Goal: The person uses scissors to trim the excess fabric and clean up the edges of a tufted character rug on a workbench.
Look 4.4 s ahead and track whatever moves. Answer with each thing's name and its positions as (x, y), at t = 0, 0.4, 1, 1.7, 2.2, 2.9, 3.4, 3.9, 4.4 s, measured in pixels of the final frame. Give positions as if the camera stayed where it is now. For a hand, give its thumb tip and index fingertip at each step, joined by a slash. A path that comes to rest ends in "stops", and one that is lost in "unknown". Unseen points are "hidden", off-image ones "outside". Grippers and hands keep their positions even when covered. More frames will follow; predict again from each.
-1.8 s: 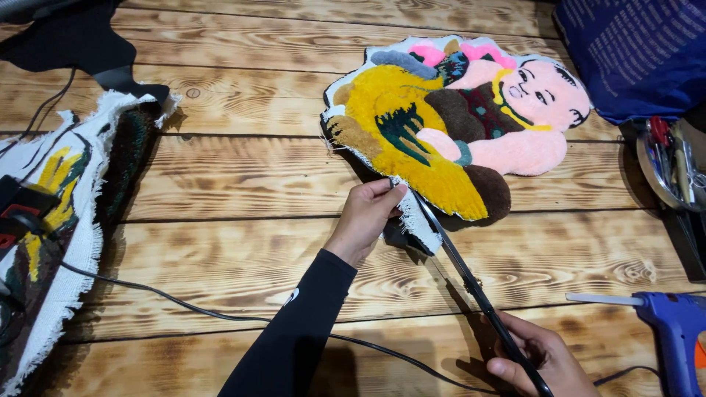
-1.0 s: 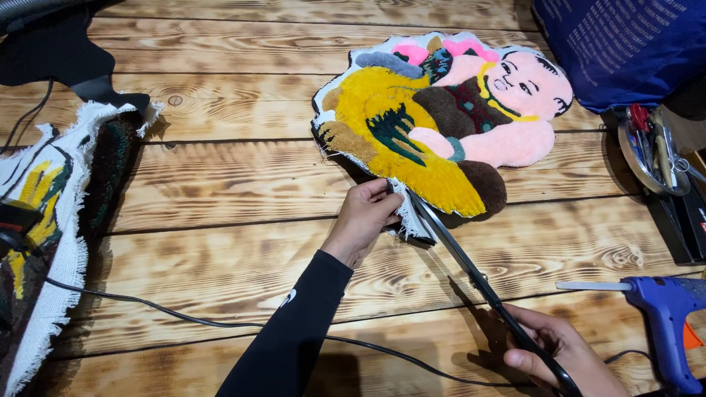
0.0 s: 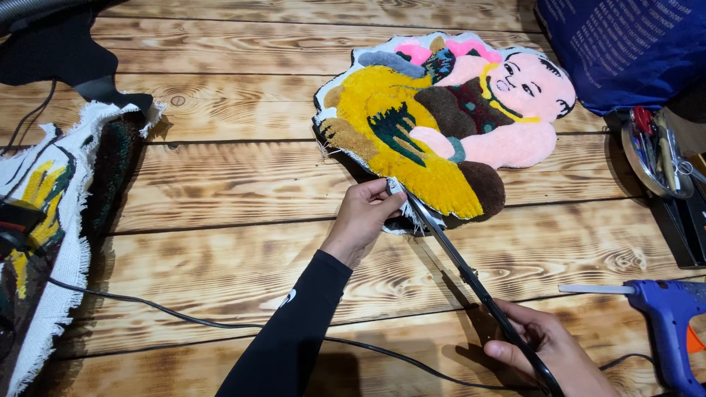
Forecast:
large black-handled scissors: (468, 273) (467, 274) (463, 273) (471, 268) (470, 261) (465, 261) (464, 263) (465, 265) (469, 256)
left hand: (405, 196)/(409, 193) (405, 196)/(408, 193) (403, 194)/(407, 191) (402, 196)/(406, 187) (403, 195)/(406, 191) (404, 195)/(399, 201) (403, 195)/(399, 172) (403, 200)/(402, 187) (399, 200)/(396, 183)
right hand: (482, 345)/(481, 310) (481, 341)/(484, 316) (479, 348)/(473, 310) (476, 345)/(499, 294) (477, 335)/(500, 292) (476, 333)/(488, 294) (475, 330)/(483, 297) (479, 332)/(484, 297) (486, 319)/(490, 290)

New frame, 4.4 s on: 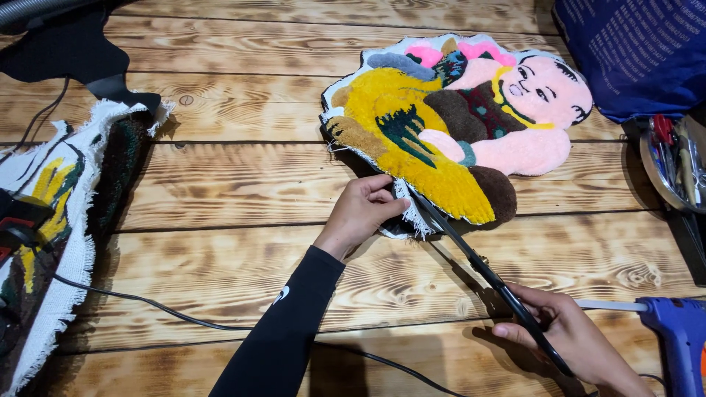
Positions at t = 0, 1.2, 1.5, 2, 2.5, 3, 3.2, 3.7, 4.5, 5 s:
large black-handled scissors: (478, 262) (521, 214) (523, 211) (514, 224) (517, 248) (515, 244) (506, 245) (528, 262) (541, 206) (537, 202)
frayed white and black fabric strip: (415, 218) (424, 209) (424, 205) (418, 205) (423, 214) (424, 214) (424, 215) (422, 214) (420, 211) (416, 214)
left hand: (408, 203)/(406, 187) (405, 179)/(395, 161) (402, 177)/(390, 156) (399, 178)/(386, 154) (409, 180)/(406, 160) (414, 183)/(410, 155) (416, 183)/(406, 152) (418, 180)/(412, 149) (412, 173)/(411, 160) (409, 177)/(408, 160)
right hand: (493, 327)/(499, 298) (547, 280)/(550, 224) (548, 269)/(543, 222) (533, 292)/(532, 239) (535, 324)/(556, 301) (550, 319)/(546, 276) (546, 326)/(532, 278) (591, 342)/(568, 294) (626, 259)/(586, 233) (613, 238)/(593, 225)

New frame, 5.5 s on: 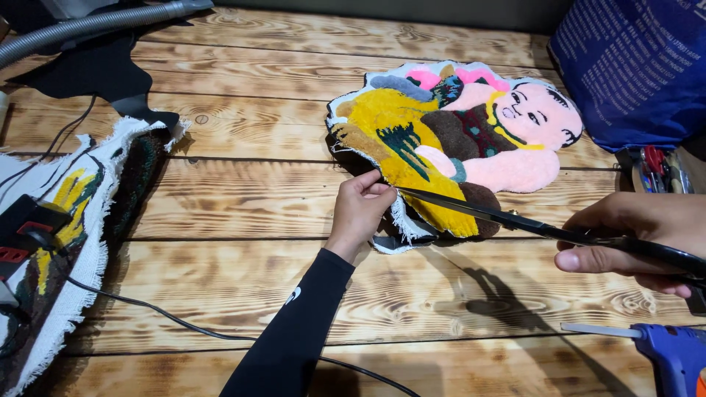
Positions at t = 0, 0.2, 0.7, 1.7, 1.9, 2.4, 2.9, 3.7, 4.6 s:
large black-handled scissors: (514, 222) (507, 222) (485, 226) (457, 221) (455, 220) (459, 221) (476, 189) (428, 201) (471, 154)
tufted character rug: (448, 140) (447, 140) (444, 136) (438, 135) (437, 134) (438, 136) (438, 136) (438, 136) (446, 157)
frayed white and black fabric strip: (404, 226) (402, 225) (393, 227) (380, 229) (380, 229) (377, 232) (332, 247) (116, 155) (100, 166)
left hand: (396, 192)/(382, 170) (393, 193)/(392, 179) (378, 188)/(377, 172) (360, 197)/(355, 172) (360, 198)/(359, 173) (356, 204)/(352, 178) (336, 229)/(328, 199) (114, 170)/(102, 170) (317, 153)/(316, 165)
right hand: (559, 264)/(571, 260) (549, 254)/(566, 258) (520, 261)/(522, 258) (490, 259)/(488, 248) (487, 258)/(487, 249) (493, 265)/(489, 245) (500, 225)/(518, 238) (445, 242)/(442, 242) (451, 203)/(482, 193)

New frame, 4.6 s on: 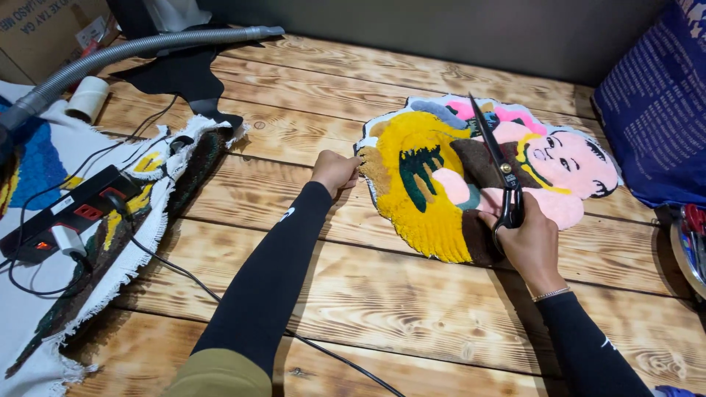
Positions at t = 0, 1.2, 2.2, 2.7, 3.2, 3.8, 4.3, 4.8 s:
large black-handled scissors: (505, 171) (504, 167) (500, 308) (497, 334) (478, 321) stops
tufted character rug: (481, 171) (469, 167) (462, 165) (467, 163) (465, 162) stops
left hand: (361, 158)/(358, 168) (346, 146)/(342, 148) (408, 209)/(408, 195) (425, 210)/(423, 192) (423, 209)/(422, 195) (426, 206)/(423, 192) stops
right hand: (481, 214)/(513, 209) (486, 209)/(510, 191) (553, 391)/(539, 369) outside/(499, 370) (500, 394)/(483, 366) (481, 396)/(477, 365) stops

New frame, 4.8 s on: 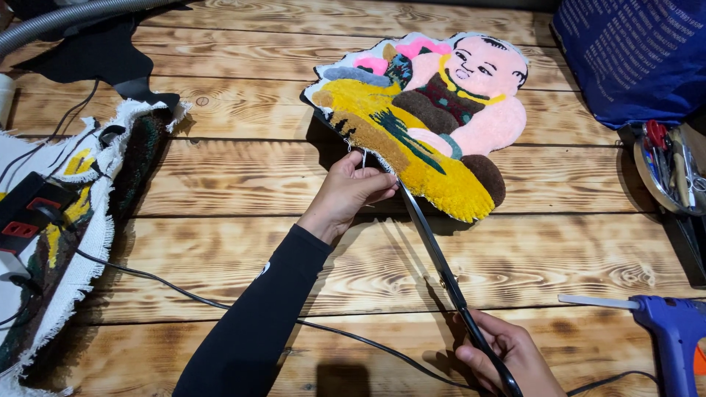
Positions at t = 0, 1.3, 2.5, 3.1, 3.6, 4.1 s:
large black-handled scissors: (449, 282) (445, 272) (449, 265) (459, 262) (462, 257) (467, 260)
left hand: (391, 176)/(387, 159) (387, 179)/(386, 162) (384, 168)/(383, 158) (392, 166)/(386, 156) (394, 167)/(388, 157) (394, 157)/(395, 151)
right hand: (458, 353)/(455, 320) (452, 340)/(446, 305) (458, 335)/(462, 298) (464, 331)/(476, 295) (467, 325)/(482, 290) (473, 334)/(490, 296)

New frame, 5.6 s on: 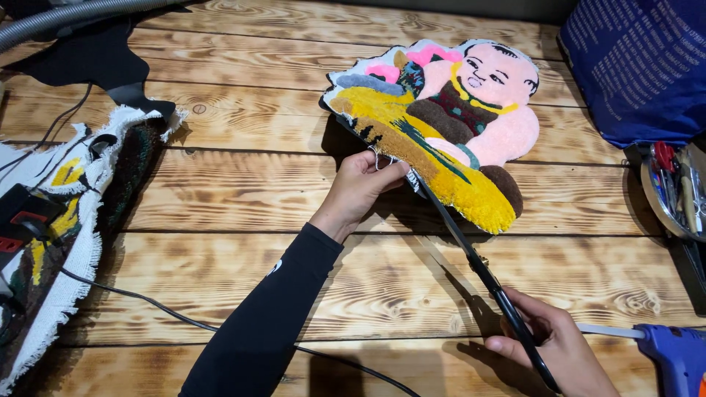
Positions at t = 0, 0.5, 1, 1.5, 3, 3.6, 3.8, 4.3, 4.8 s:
large black-handled scissors: (477, 262) (482, 254) (505, 239) (520, 227) (538, 193) (543, 192) (551, 195) (556, 193) (527, 206)
tufted character rug: (435, 128) (437, 126) (440, 125) (442, 124) (439, 116) (439, 115) (440, 113) (436, 121) (434, 125)
left hand: (406, 169)/(406, 164) (405, 168)/(407, 161) (409, 170)/(411, 160) (409, 167)/(411, 156) (404, 150)/(403, 139) (401, 148)/(402, 137) (402, 149)/(402, 138) (389, 156)/(391, 143) (386, 159)/(387, 152)
right hand: (488, 340)/(501, 296) (496, 329)/(509, 288) (515, 309)/(533, 264) (544, 307)/(551, 254) (575, 264)/(577, 213) (584, 258)/(579, 207) (585, 257)/(583, 207) (642, 262)/(600, 224) (568, 277)/(566, 231)

